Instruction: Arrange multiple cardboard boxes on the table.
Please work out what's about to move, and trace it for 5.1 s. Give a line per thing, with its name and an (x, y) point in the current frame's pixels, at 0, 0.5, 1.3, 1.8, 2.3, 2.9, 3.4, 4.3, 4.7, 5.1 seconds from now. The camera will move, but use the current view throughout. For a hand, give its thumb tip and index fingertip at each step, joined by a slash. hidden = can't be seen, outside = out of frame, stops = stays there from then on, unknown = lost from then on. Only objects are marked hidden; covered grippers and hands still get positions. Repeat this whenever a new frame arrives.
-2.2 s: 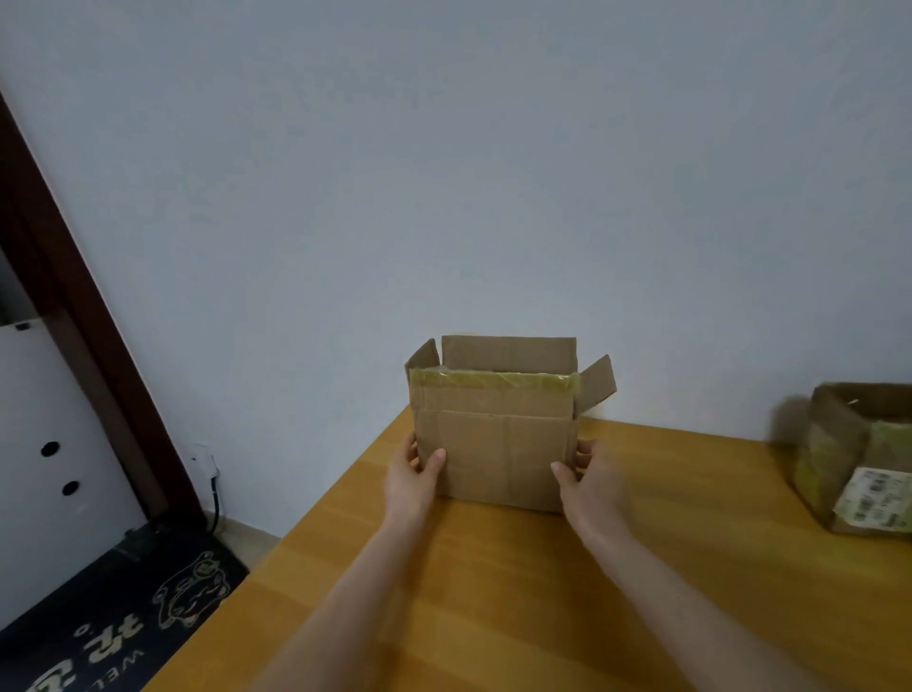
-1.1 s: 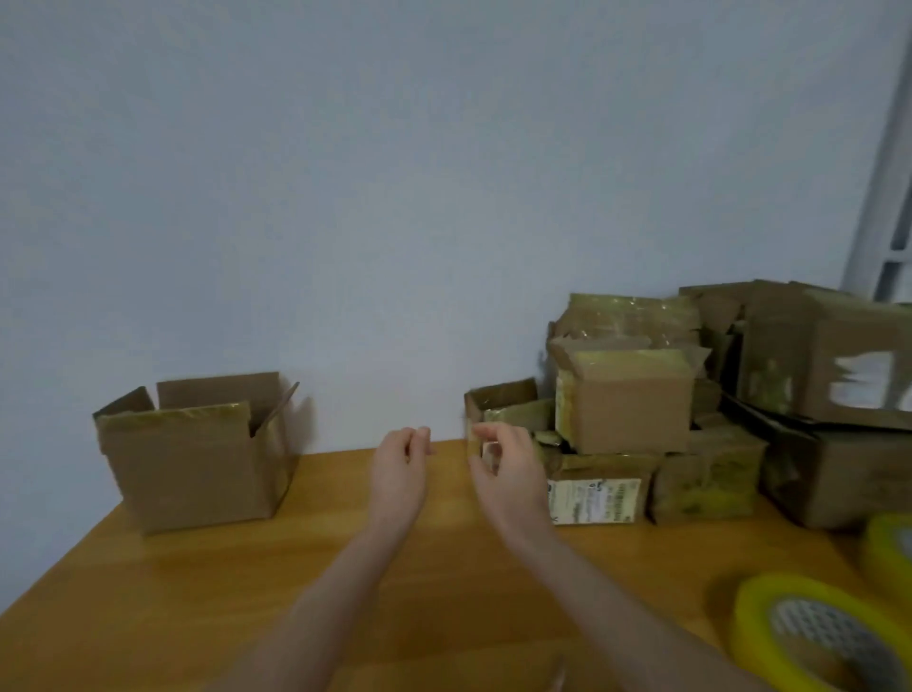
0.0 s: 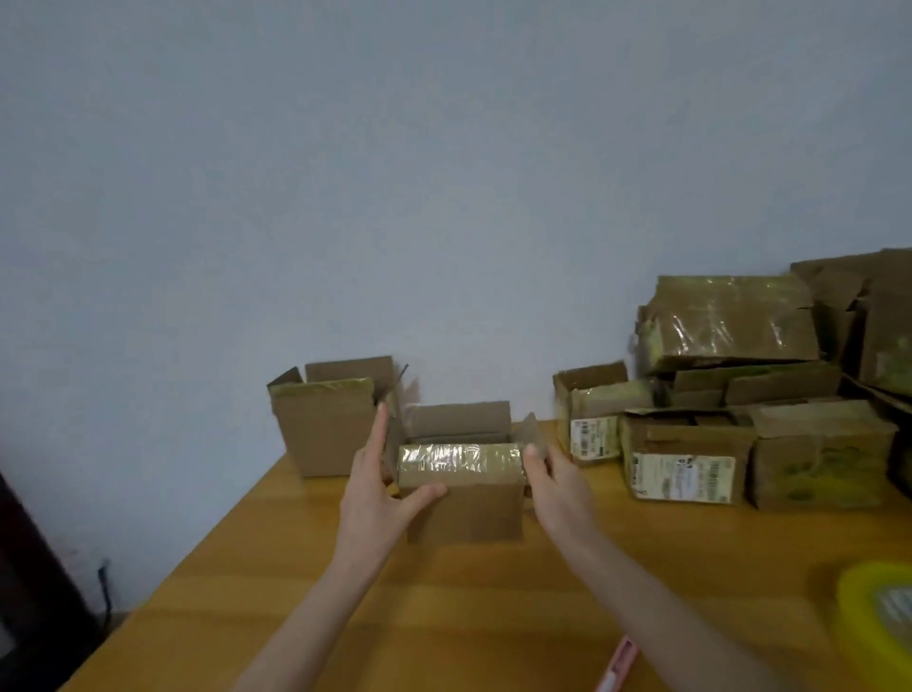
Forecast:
small plain cardboard box with taped flap: (463, 478) (435, 523) (351, 496) (298, 474) (297, 452) stops
small cardboard box with yellowed label: (598, 414) (598, 414) (598, 414) (598, 414) (598, 414) (559, 424) (478, 490) (432, 509) (297, 523) (270, 503)
left hand: (451, 486)/(391, 402) (389, 542)/(377, 515) (299, 522)/(296, 498) (275, 505)/(261, 474) (454, 455)/(443, 439) (526, 423)/(529, 414) (433, 539)/(438, 521) (415, 559)/(388, 503) (278, 550)/(265, 522) (256, 535)/(240, 506)
right hand: (528, 443)/(517, 470) (483, 483)/(475, 518) (374, 506)/(387, 495) (316, 508)/(344, 470) (490, 461)/(491, 440) (590, 423)/(591, 419) (475, 480)/(522, 494) (462, 568)/(469, 503) (313, 573)/(346, 511) (279, 558)/(318, 494)

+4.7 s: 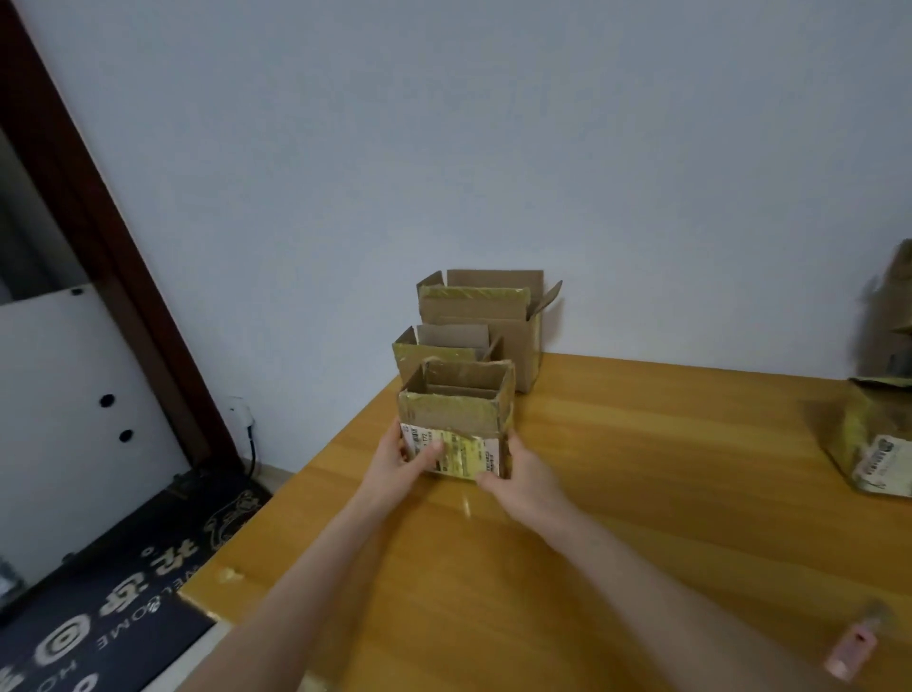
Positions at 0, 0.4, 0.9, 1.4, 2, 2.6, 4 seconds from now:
small cardboard box with yellowed label: (456, 421) (425, 398) (412, 384) stops
small cardboard box with white barcode label: (876, 439) (876, 439) (876, 439) (876, 439) (763, 449) (716, 449) (684, 434)
left hand: (446, 443)/(430, 414) (415, 425)/(399, 395) (399, 420)/(369, 403) (766, 415)/(754, 469) (786, 420)/(806, 414) (741, 494)/(732, 463) (604, 409)/(617, 420)
right hand: (474, 471)/(503, 420) (434, 450)/(469, 398) (480, 432)/(509, 401) (868, 427)/(879, 406) outside (846, 449)/(837, 464) (784, 466)/(765, 438)

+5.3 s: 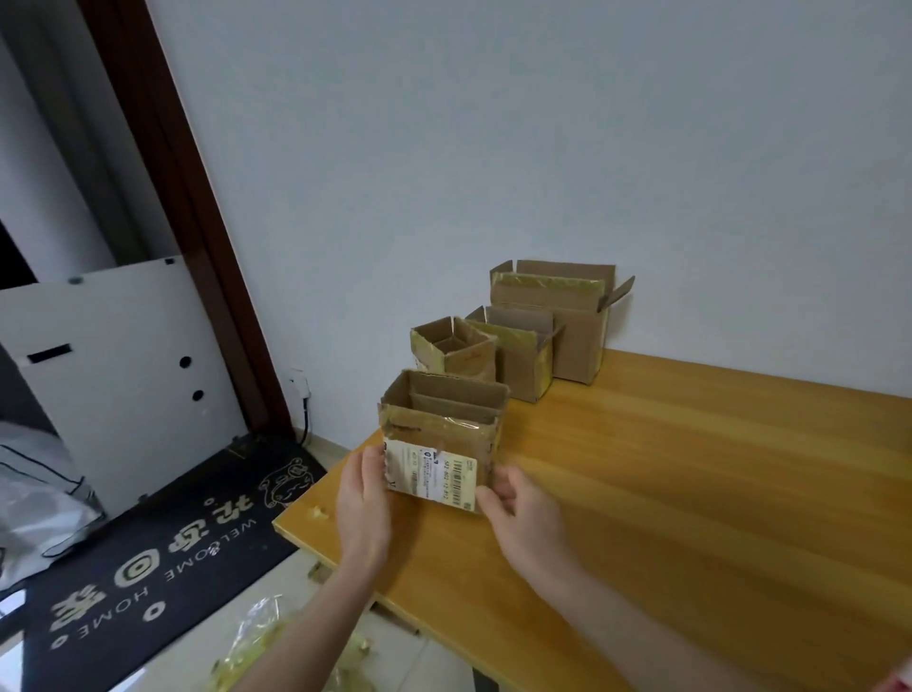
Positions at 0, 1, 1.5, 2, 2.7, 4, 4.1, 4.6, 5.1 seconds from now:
small cardboard box with white barcode label: (442, 439) (458, 403) (442, 407) stops
wide cardboard box covered in glossy tape: outside outside outside outside outside (800, 433) (797, 431) (702, 355) (723, 320)
left hand: (373, 445)/(395, 450) (419, 416)/(423, 417) (687, 398)/(674, 401) outside outside (694, 423)/(676, 403) (721, 466)/(690, 420) (668, 387)/(632, 360) (764, 359)/(765, 366)
right hand: (479, 482)/(484, 459) (483, 440)/(507, 422) (753, 415)/(752, 416) outside outside outside (900, 507)/(909, 468) (740, 413)/(762, 383) (853, 390)/(861, 361)

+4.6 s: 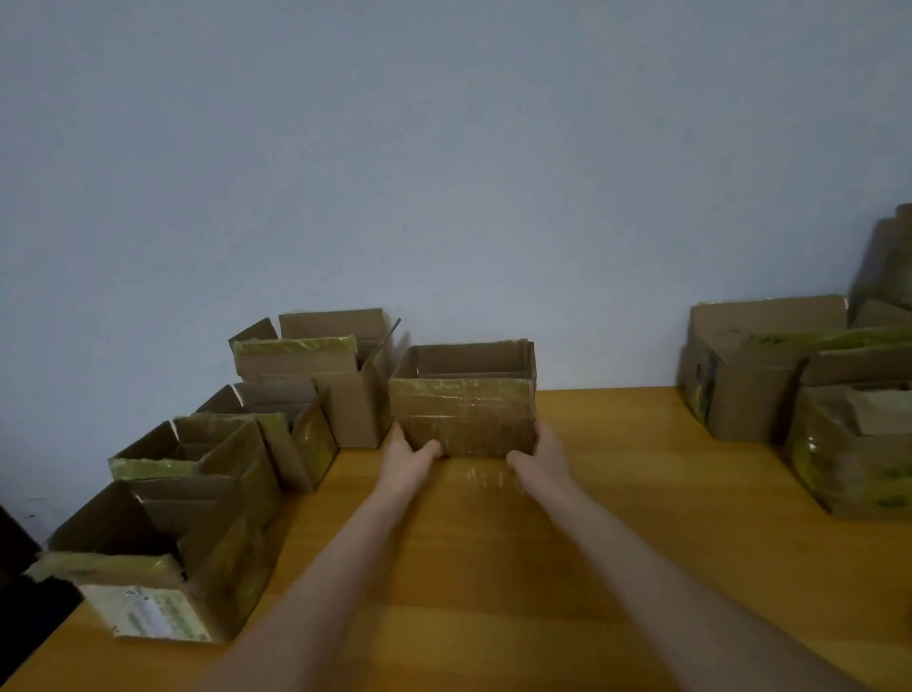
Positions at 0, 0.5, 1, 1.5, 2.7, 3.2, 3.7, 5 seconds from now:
wide cardboard box covered in glossy tape: (465, 402) (473, 358) stops
medium plain cardboard box with yellow-taped flap: (770, 364) (770, 364) (823, 356) (612, 447) (560, 487) (449, 459) (443, 426) (447, 409)
small cardboard box with green print and tape: (855, 442) (855, 442) (855, 442) (855, 442) (855, 442) (855, 442) (855, 442) (698, 484)
left hand: (442, 444)/(409, 416) (514, 399)/(520, 403) (763, 359)/(743, 345) (504, 453)/(514, 456) (477, 461)/(432, 409) (407, 482)/(372, 459) (411, 457)/(364, 439) (655, 480)/(638, 478)
right hand: (509, 458)/(527, 415) (590, 415)/(592, 381) (825, 372)/(824, 336) (714, 371)/(737, 372) (616, 513)/(637, 451) (521, 474)/(527, 457) (512, 456)/(521, 427) (838, 423)/(864, 418)

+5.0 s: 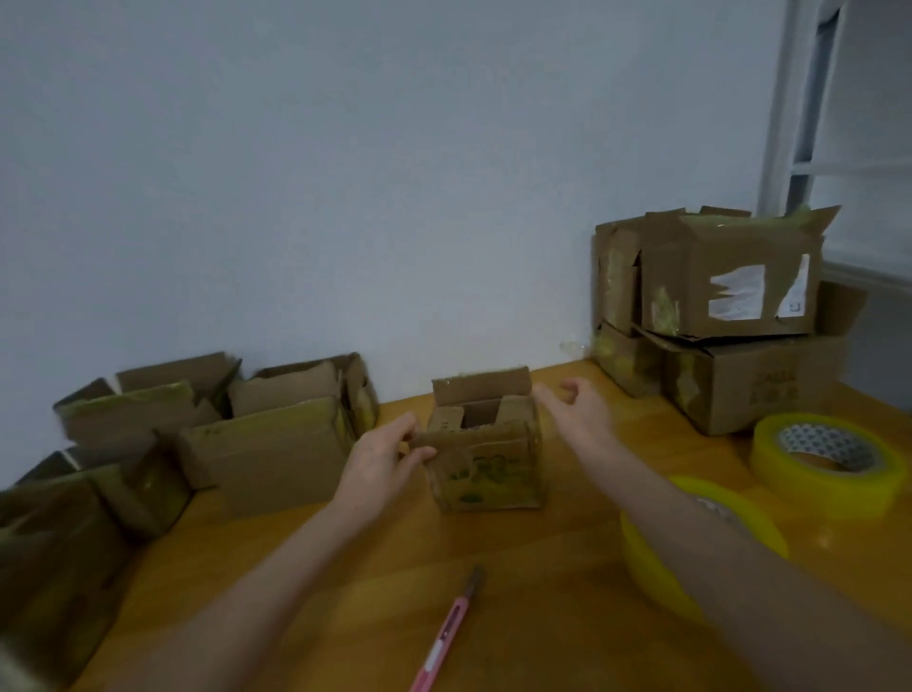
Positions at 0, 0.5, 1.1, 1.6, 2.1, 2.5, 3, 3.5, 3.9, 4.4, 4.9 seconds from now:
small cardboard box with green print and tape: (483, 449) (418, 490) (413, 494) (410, 491) (260, 520) (246, 491) stops
cardboard box with torn white label: (734, 277) (734, 277) (734, 277) (734, 277) (734, 277) (734, 277) (734, 277) (737, 273) (730, 279) (745, 277) (722, 256)
left hand: (429, 450)/(413, 451) (367, 522)/(365, 511) (337, 449)/(356, 466) (341, 510)/(323, 486) (191, 530)/(178, 525) (193, 504)/(165, 506) (349, 437)/(360, 440) (711, 298)/(655, 271) (720, 280)/(661, 254) (761, 299)/(664, 262) (678, 272)/(648, 250)
right hand: (534, 383)/(563, 377) (431, 446)/(466, 457) (474, 428)/(470, 439) (470, 468)/(467, 453) (292, 550)/(307, 503) (259, 535)/(286, 472) (410, 444)/(420, 403) (748, 298)/(801, 264) (766, 259)/(833, 246) (800, 268)/(857, 257) (795, 230)/(802, 248)

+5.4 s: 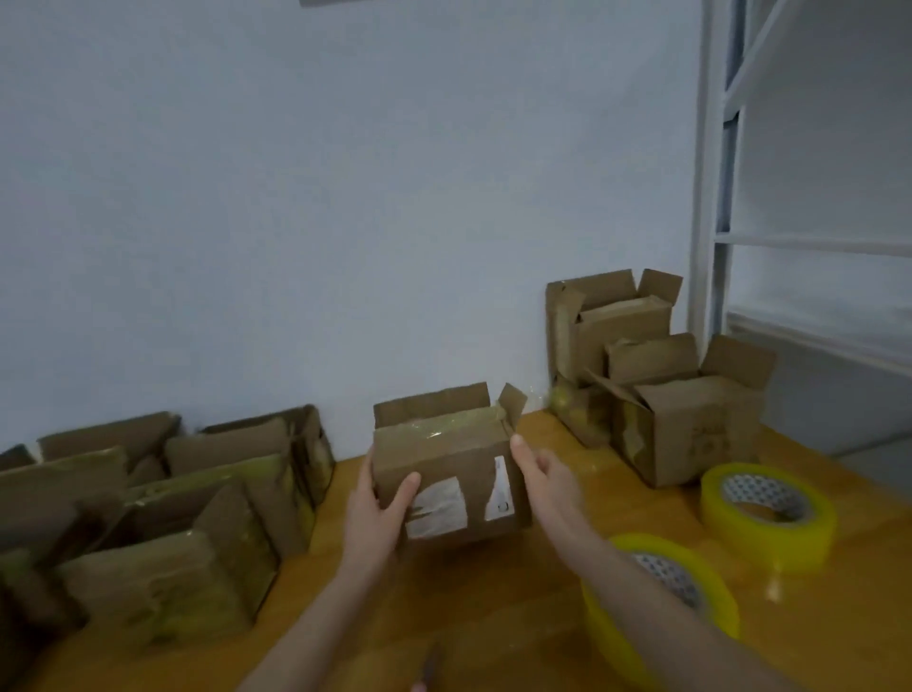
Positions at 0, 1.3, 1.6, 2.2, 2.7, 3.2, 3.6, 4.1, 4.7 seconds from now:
cardboard box with torn white label: (449, 474) (432, 518) (434, 514) (385, 447) (388, 419) stops
cardboard box with printed lettering: (691, 417) (691, 417) (691, 417) (691, 417) (691, 417) (687, 405) (604, 438) (446, 496) (426, 508)
left hand: (417, 475)/(378, 439) (319, 467)/(356, 451) (368, 522)/(370, 506) (351, 459)/(336, 457) (367, 462)/(344, 455) (614, 414)/(625, 363) (538, 416)/(546, 418) (363, 480)/(371, 467) (377, 530)/(394, 513)
right hand: (515, 438)/(510, 465) (540, 451)/(523, 467) (510, 493)/(518, 468) (439, 466)/(448, 438) (444, 454)/(462, 418) (671, 400)/(678, 376) (669, 386)/(689, 356) (519, 439)/(515, 460) (506, 458)/(496, 476)

